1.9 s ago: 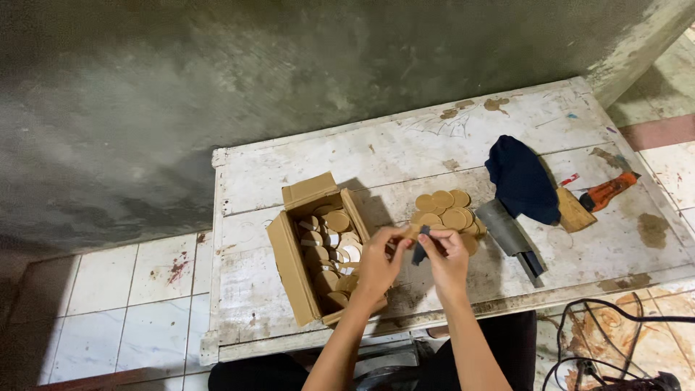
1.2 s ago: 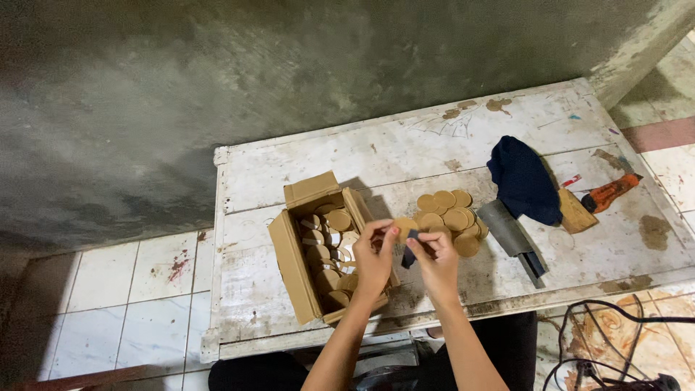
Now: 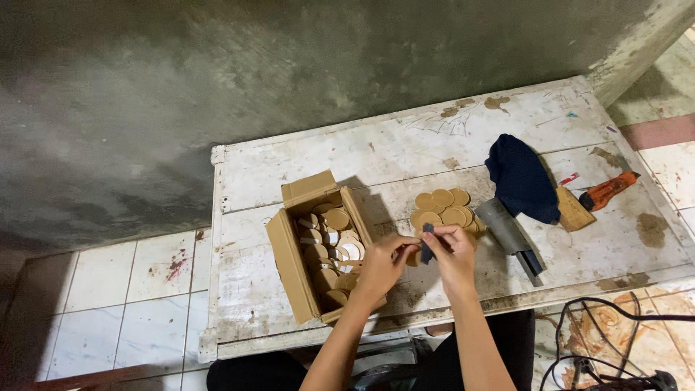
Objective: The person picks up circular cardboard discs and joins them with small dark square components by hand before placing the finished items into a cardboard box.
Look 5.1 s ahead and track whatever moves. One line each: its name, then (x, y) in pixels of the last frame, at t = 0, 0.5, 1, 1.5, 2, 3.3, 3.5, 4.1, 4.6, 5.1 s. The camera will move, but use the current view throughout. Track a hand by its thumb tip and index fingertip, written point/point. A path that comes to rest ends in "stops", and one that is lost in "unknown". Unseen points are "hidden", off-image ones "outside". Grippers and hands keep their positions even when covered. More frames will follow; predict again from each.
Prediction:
small dark folded sandpaper piece: (427, 243) (424, 247) (447, 242) (436, 242) (416, 262) (416, 262) (416, 262) (416, 262) (416, 262) (416, 229)
left hand: (416, 243)/(418, 238) (386, 225)/(386, 218) (358, 221)/(354, 211) (322, 223)/(315, 204) (325, 230)/(319, 210) (376, 203)/(373, 197) (376, 202)/(374, 197) (378, 204)/(375, 198) (380, 204)/(378, 199) (386, 207)/(383, 198)
right hand: (420, 231)/(431, 230) (419, 235)/(431, 232) (449, 230)/(460, 231) (434, 232)/(447, 228) (427, 234)/(428, 241) unknown

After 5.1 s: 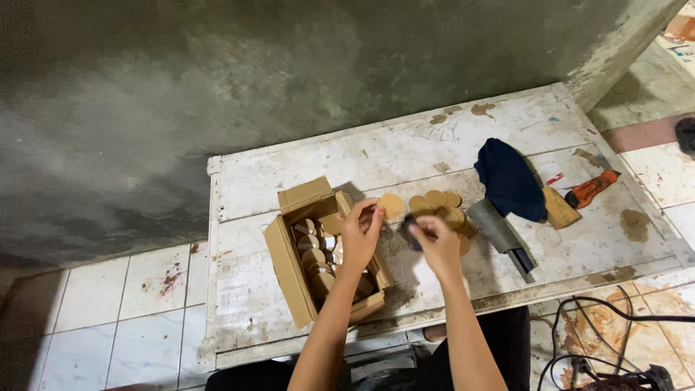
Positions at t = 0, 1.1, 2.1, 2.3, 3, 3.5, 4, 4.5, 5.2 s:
small dark folded sandpaper piece: (410, 231) (415, 236) (415, 239) (400, 244) (406, 239) (416, 236) (408, 241) (397, 246) (395, 247)
brown cardboard disc: (391, 206) (406, 226) (405, 228) (399, 221) (401, 223) (408, 226) (404, 228) (398, 222) (396, 222)
left hand: (380, 211)/(377, 202) (401, 230)/(404, 219) (398, 227)/(403, 221) (389, 219)/(393, 213) (394, 224)/(395, 216) (404, 230)/(406, 216) (398, 223)/(401, 220) (391, 220)/(392, 212) (388, 217)/(390, 210)
right hand: (409, 230)/(415, 225) (414, 226)/(419, 226) (409, 229)/(417, 229) (398, 235)/(407, 235) (405, 232)/(413, 233) (416, 227)/(424, 228) (408, 231)/(416, 233) (396, 236)/(405, 236) (395, 237)/(403, 237)

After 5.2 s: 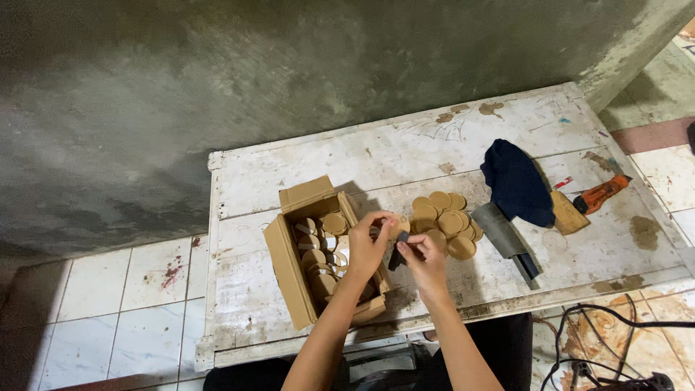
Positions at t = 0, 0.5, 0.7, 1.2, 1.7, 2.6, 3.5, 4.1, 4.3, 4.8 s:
small dark folded sandpaper piece: (397, 251) (422, 240) (405, 247) (416, 241) (420, 244) (423, 241) (420, 241) (417, 248) (417, 251) (446, 241)
brown cardboard disc: (399, 226) (415, 229) (404, 225) (408, 232) (409, 236) (412, 235) (410, 231) (409, 239) (402, 233) (401, 213)
left hand: (391, 220)/(393, 213) (407, 238)/(406, 219) (395, 223)/(396, 214) (401, 229)/(402, 224) (402, 233)/(408, 224) (412, 243)/(403, 217) (408, 236)/(402, 216) (406, 241)/(410, 234) (406, 252)/(407, 229) (395, 216)/(399, 214)
right hand: (398, 241)/(406, 241) (425, 232)/(432, 234) (407, 239)/(416, 238) (414, 234)/(417, 230) (418, 235)/(423, 230) (421, 234)/(427, 230) (421, 238)/(424, 234) (411, 239)/(417, 238) (411, 245)/(417, 240) (447, 232)/(452, 228)

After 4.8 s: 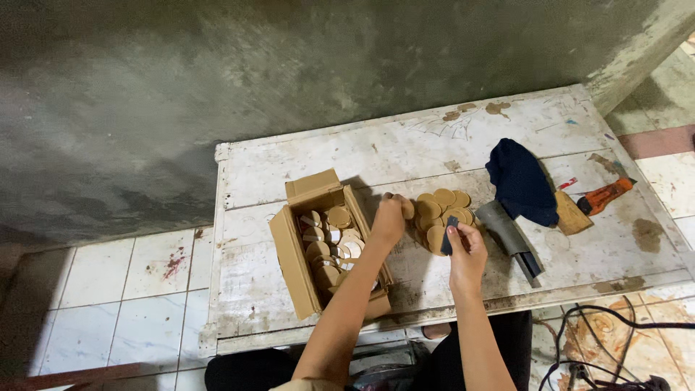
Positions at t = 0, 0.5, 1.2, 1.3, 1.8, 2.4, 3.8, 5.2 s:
small dark folded sandpaper piece: (448, 236) (449, 236) (437, 238) (436, 238) (437, 238) (427, 239) (410, 238) (425, 238)
brown cardboard disc: hidden hidden hidden hidden hidden (382, 208) (411, 218) (414, 228)
left hand: (398, 211)/(402, 209) (380, 204)/(382, 196) (329, 225)/(322, 206) (329, 224)/(320, 204) (327, 224)/(326, 205) (379, 214)/(382, 205) (407, 224)/(400, 224) (411, 230)/(413, 225)
right hand: (450, 226)/(455, 223) (451, 228)/(457, 225) (438, 229)/(443, 226) (438, 229)/(443, 226) (436, 230)/(443, 226) (427, 229)/(433, 225) (414, 231)/(416, 231) (421, 229)/(425, 226)

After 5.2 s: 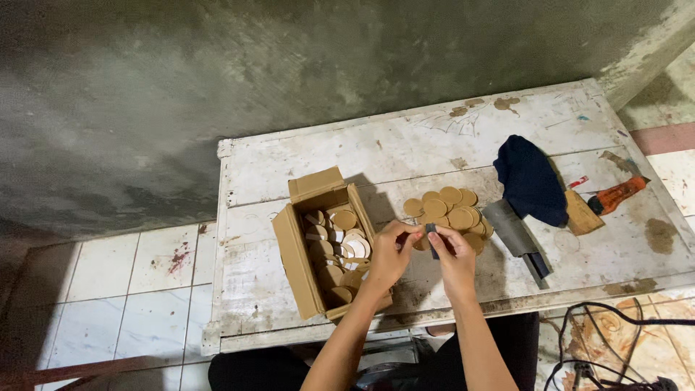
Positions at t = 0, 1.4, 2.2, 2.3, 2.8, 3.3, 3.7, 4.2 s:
small dark folded sandpaper piece: (432, 240) (428, 242) (439, 240) (431, 241) (437, 243) (416, 247) (442, 239) (421, 246)
left hand: (418, 232)/(420, 227) (421, 230)/(416, 214) (424, 236)/(419, 223) (417, 227)/(411, 218) (425, 233)/(429, 229) (406, 220)/(406, 217) (426, 239)/(418, 224) (405, 224)/(406, 216)
right hand: (428, 231)/(432, 227) (434, 232)/(439, 232) (438, 230)/(443, 227) (427, 233)/(432, 230) (434, 232)/(439, 231) (415, 238)/(420, 235) (444, 228)/(452, 228) (420, 234)/(427, 231)

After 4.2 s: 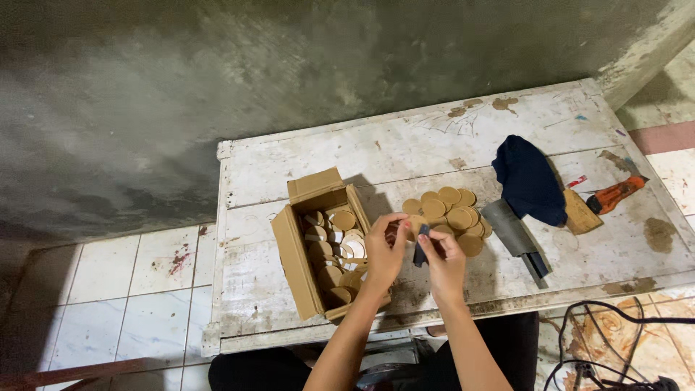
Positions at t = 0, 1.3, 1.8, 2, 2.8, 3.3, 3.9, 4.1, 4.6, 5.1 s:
small dark folded sandpaper piece: (420, 245) (436, 243) (416, 246) (425, 245) (427, 246) (428, 245) (422, 234) stops
left hand: (403, 224)/(405, 216) (422, 237)/(424, 225) (408, 222)/(405, 218) (417, 230)/(415, 226) (415, 229)/(414, 225) (412, 231)/(410, 219) (418, 232)/(409, 226) (421, 235)/(411, 228) (423, 235)/(404, 230) (397, 218)/(399, 211)
right hand: (419, 234)/(426, 231) (432, 233)/(437, 230) (418, 234)/(424, 232) (424, 235)/(430, 233) (425, 237)/(431, 235) (428, 233)/(433, 232) (433, 232)/(425, 225) (431, 234)/(426, 228) (431, 233)/(425, 228) (427, 238)/(425, 232)

